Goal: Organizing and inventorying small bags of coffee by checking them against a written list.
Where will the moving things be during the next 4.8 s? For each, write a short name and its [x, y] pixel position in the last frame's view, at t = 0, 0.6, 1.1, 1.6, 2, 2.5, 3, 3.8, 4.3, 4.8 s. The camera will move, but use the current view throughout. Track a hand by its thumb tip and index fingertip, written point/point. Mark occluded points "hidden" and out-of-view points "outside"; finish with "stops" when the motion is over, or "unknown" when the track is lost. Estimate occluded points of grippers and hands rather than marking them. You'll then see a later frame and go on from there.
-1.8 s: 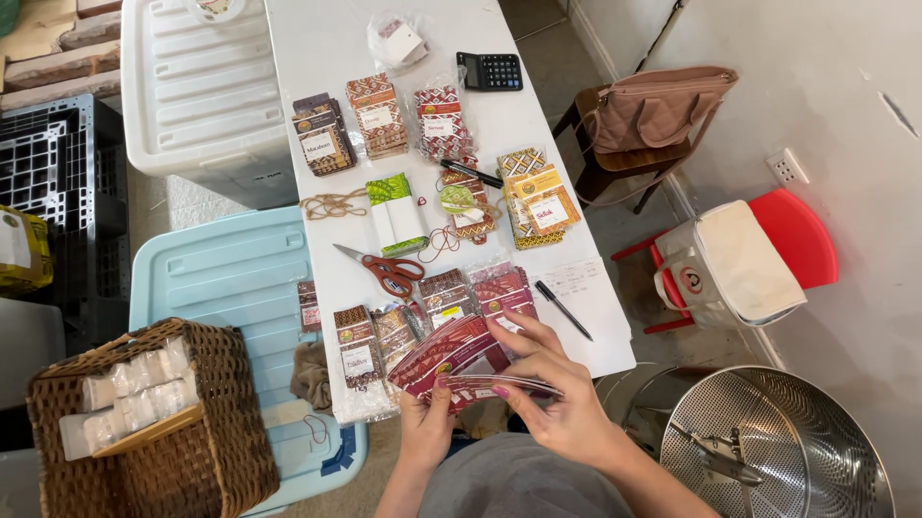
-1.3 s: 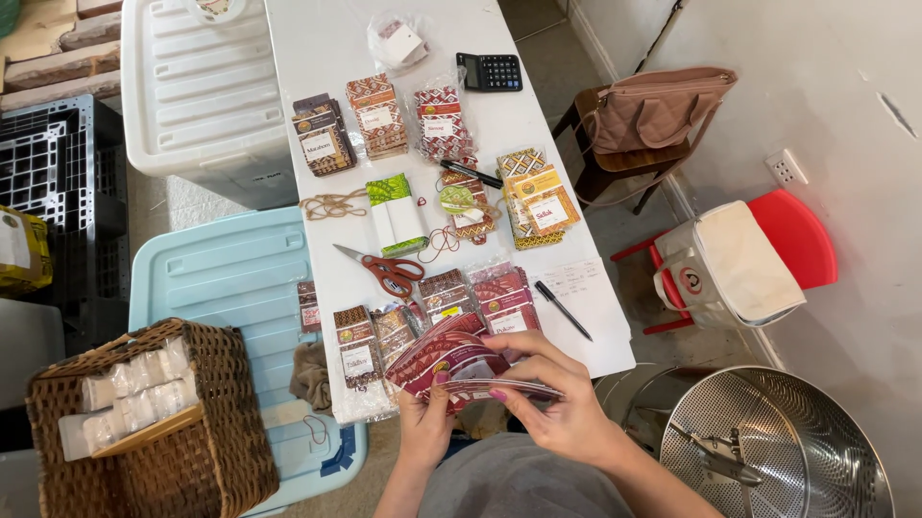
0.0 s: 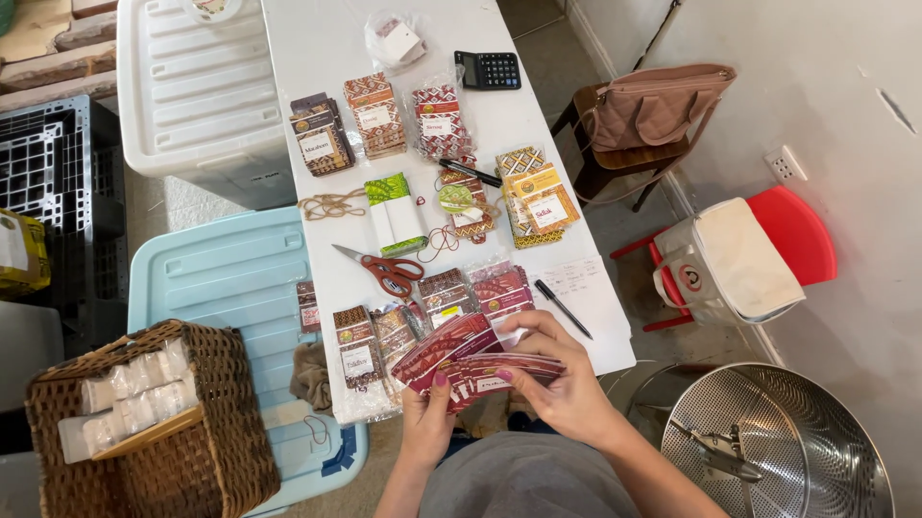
stack of maroon Pukaw packets: [444, 357] [446, 356] [441, 376] [468, 385] [455, 360] [441, 354] [465, 345] [468, 351] [460, 351] [458, 352]
bunch of maroon Pukaw packets: [504, 374] [511, 375] [513, 381] [533, 375] [524, 324] [511, 320] [526, 308] stops
left hand: [444, 375]/[462, 358] [443, 372]/[454, 354] [448, 388]/[451, 371] [466, 389]/[472, 375] [451, 359]/[463, 347] [423, 354]/[449, 332] [458, 346]/[470, 329] [466, 348]/[499, 334] [462, 364]/[461, 345] [466, 368]/[453, 340]
right hand: [504, 368]/[504, 363] [500, 380]/[502, 376] [498, 377]/[508, 363] [516, 368]/[513, 352] [521, 334]/[504, 310] [513, 314]/[477, 284] [479, 328]/[475, 324] [474, 423]/[475, 289] [478, 350]/[512, 276] [494, 360]/[504, 313]

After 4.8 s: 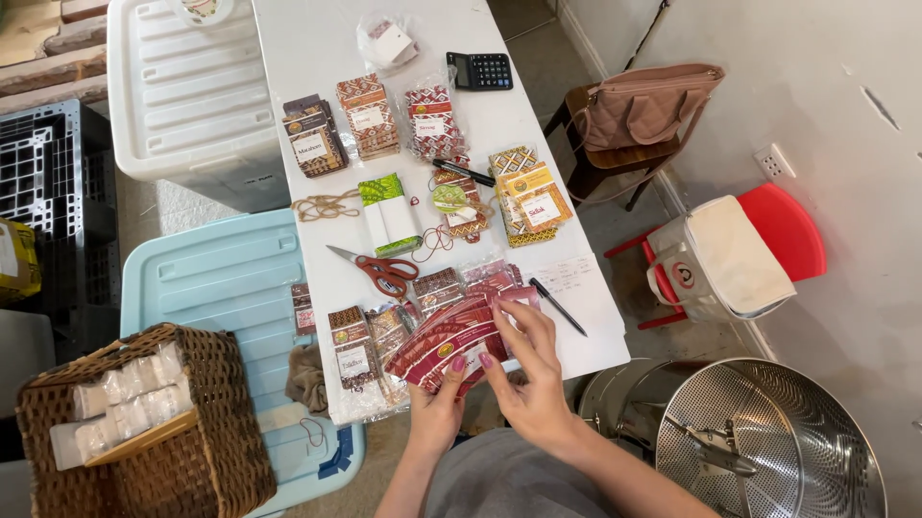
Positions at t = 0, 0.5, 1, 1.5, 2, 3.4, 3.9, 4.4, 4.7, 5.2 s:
stack of maroon Pukaw packets: [451, 348] [446, 353] [441, 346] [445, 349] [448, 356] [461, 368] [468, 371] [465, 368] [459, 368] [457, 366]
left hand: [460, 365]/[447, 337] [459, 365]/[468, 354] [449, 364]/[456, 358] [455, 364]/[464, 352] [458, 371]/[465, 358] [466, 384]/[458, 351] [470, 385]/[465, 350] [465, 382]/[459, 345] [460, 379]/[454, 343] [462, 380]/[448, 342]
right hand: [487, 354]/[496, 308] [510, 343]/[495, 298] [529, 344]/[494, 339] [512, 346]/[501, 312] [510, 343]/[499, 306] [548, 353]/[509, 331] [549, 359]/[513, 326] [548, 373]/[517, 345] [543, 390]/[506, 382] [536, 404]/[509, 376]

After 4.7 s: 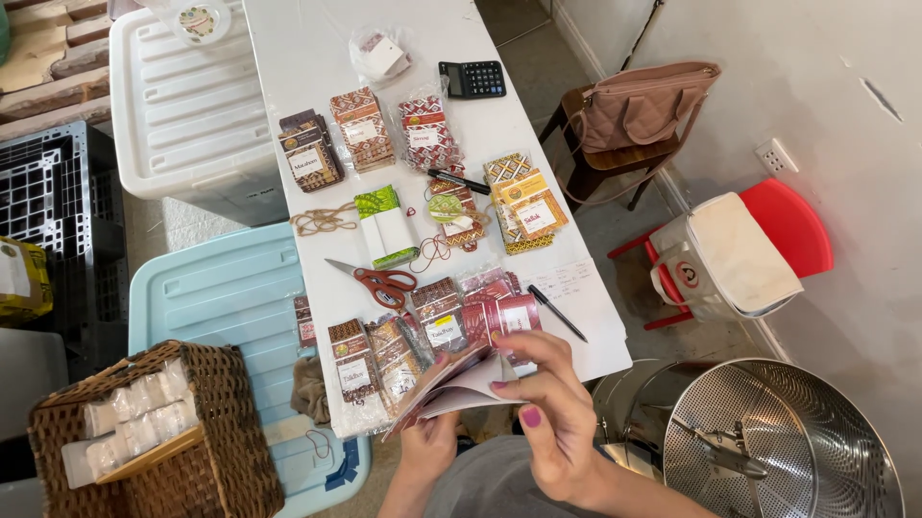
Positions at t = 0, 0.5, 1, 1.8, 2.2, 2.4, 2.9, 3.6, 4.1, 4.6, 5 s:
stack of maroon Pukaw packets: [452, 383] [450, 380] [457, 385] [462, 389] [462, 390] [462, 391] [462, 387] [442, 390] [442, 377] [459, 365] [462, 354]
small bunch of maroon Pukaw packets: hidden hidden hidden hidden hidden hidden hidden [507, 374] [502, 321] [510, 311] [510, 311]
left hand: [456, 392]/[449, 355] [459, 392]/[444, 354] [462, 396]/[456, 358] [466, 396]/[460, 361] [465, 398]/[459, 362] [463, 399]/[459, 363] [466, 397]/[461, 357] [456, 406]/[459, 392] [438, 384]/[450, 369] [455, 377]/[459, 364] [473, 368]/[478, 362]
right hand: [531, 407]/[496, 398] [524, 421]/[499, 392] [541, 376]/[495, 350] [544, 397]/[498, 356] [544, 399]/[500, 361] [543, 402]/[502, 365] [544, 398]/[501, 369] [512, 376]/[505, 364] [511, 320]/[515, 303] [492, 326]/[493, 322] [499, 364]/[503, 358]

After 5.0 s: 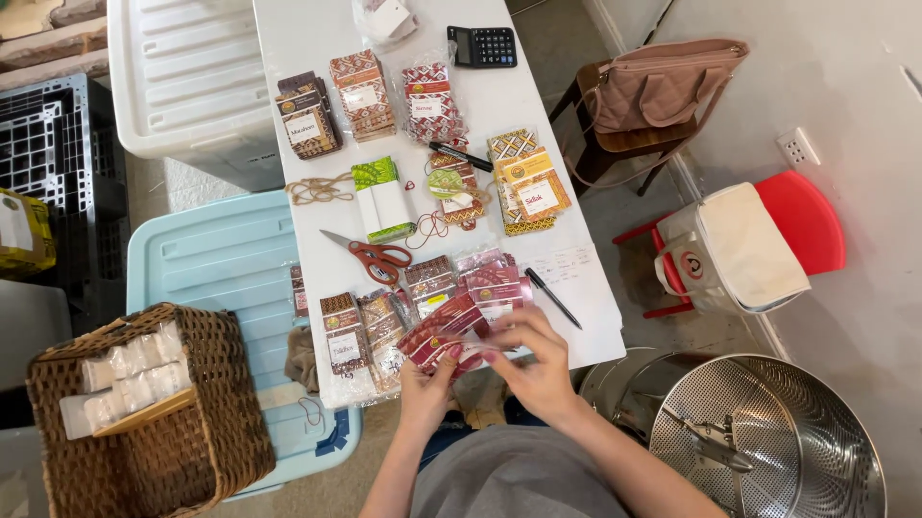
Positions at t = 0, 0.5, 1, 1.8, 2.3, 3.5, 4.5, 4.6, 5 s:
stack of maroon Pukaw packets: [445, 337] [444, 349] [442, 352] [439, 358] [441, 360] [435, 350] [476, 337] stops
left hand: [457, 350]/[463, 345] [449, 350]/[457, 342] [446, 357]/[458, 353] [446, 363]/[458, 356] [447, 361]/[457, 354] [443, 352]/[450, 348] [446, 338]/[449, 332] [449, 343]/[455, 336] [451, 355]/[457, 333]
right hand: [481, 349]/[485, 344] [488, 356]/[478, 329] [489, 355]/[469, 320] [481, 368]/[467, 325] [477, 374]/[468, 329] [448, 441]/[450, 348] [498, 334]/[495, 318] [501, 328]/[500, 311] [506, 334]/[500, 311]

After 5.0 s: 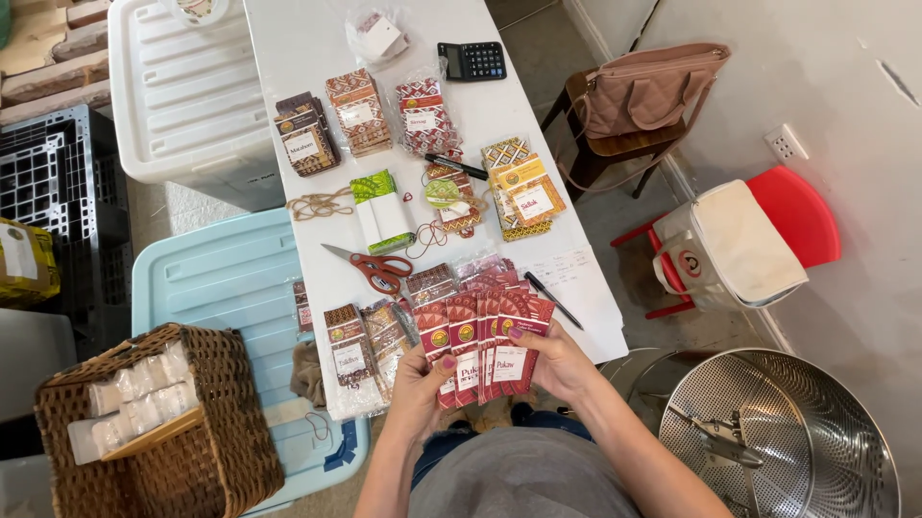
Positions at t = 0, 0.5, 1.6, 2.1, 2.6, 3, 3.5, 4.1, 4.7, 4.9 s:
stack of maroon Pukaw packets: [481, 347] [464, 347] [455, 355] [460, 343] [495, 358] [510, 369] [492, 314] stops
black ballpoint pen: [553, 299] [553, 299] [553, 299] [553, 299] [553, 299] [553, 299] [550, 294] [595, 293] [649, 262] [641, 261]
left hand: [455, 359]/[460, 337] [442, 349]/[441, 342] [432, 351]/[431, 350] [431, 344]/[442, 338] [469, 360]/[477, 363] [512, 375]/[505, 351] [494, 319]/[486, 311] [492, 309]/[454, 296] [602, 301]/[606, 281] [601, 303]/[602, 284]
right hand: [508, 336]/[501, 314] [512, 357]/[510, 349] [486, 391]/[481, 373] [513, 355]/[512, 350] [520, 353]/[518, 343] [523, 362]/[539, 310] [570, 306]/[573, 296] [591, 296]/[595, 290] [628, 232]/[620, 256] [616, 233]/[611, 256]

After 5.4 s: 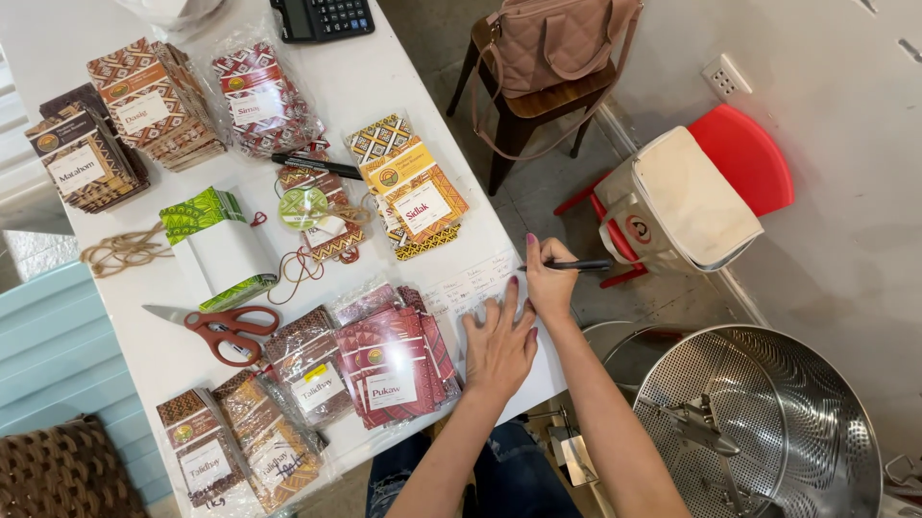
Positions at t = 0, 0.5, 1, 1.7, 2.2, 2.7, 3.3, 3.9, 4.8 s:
stack of maroon Pukaw packets: [386, 367] [386, 367] [386, 367] [386, 367] [384, 372] [388, 362] [329, 435] [376, 389] [385, 366]
bunch of maroon Pukaw packets: hidden hidden hidden hidden hidden hidden [387, 379] [403, 364] hidden
black ballpoint pen: [568, 265] [567, 268] [575, 269] [460, 322] [458, 343] stops
left hand: [534, 331]/[528, 304] [533, 334]/[527, 309] [533, 336]/[527, 311] [415, 449]/[403, 424] [354, 417]/[332, 389] [369, 406]/[347, 378] [292, 460]/[298, 445] [339, 405]/[347, 390] [356, 401]/[353, 381]
right hand: [532, 235]/[541, 269] [536, 239]/[542, 272] [543, 240]/[546, 271] [460, 334]/[482, 331] [401, 389]/[408, 357] [386, 383]/[389, 358] [422, 348]/[403, 335] [416, 392]/[429, 371] [387, 411]/[419, 364]

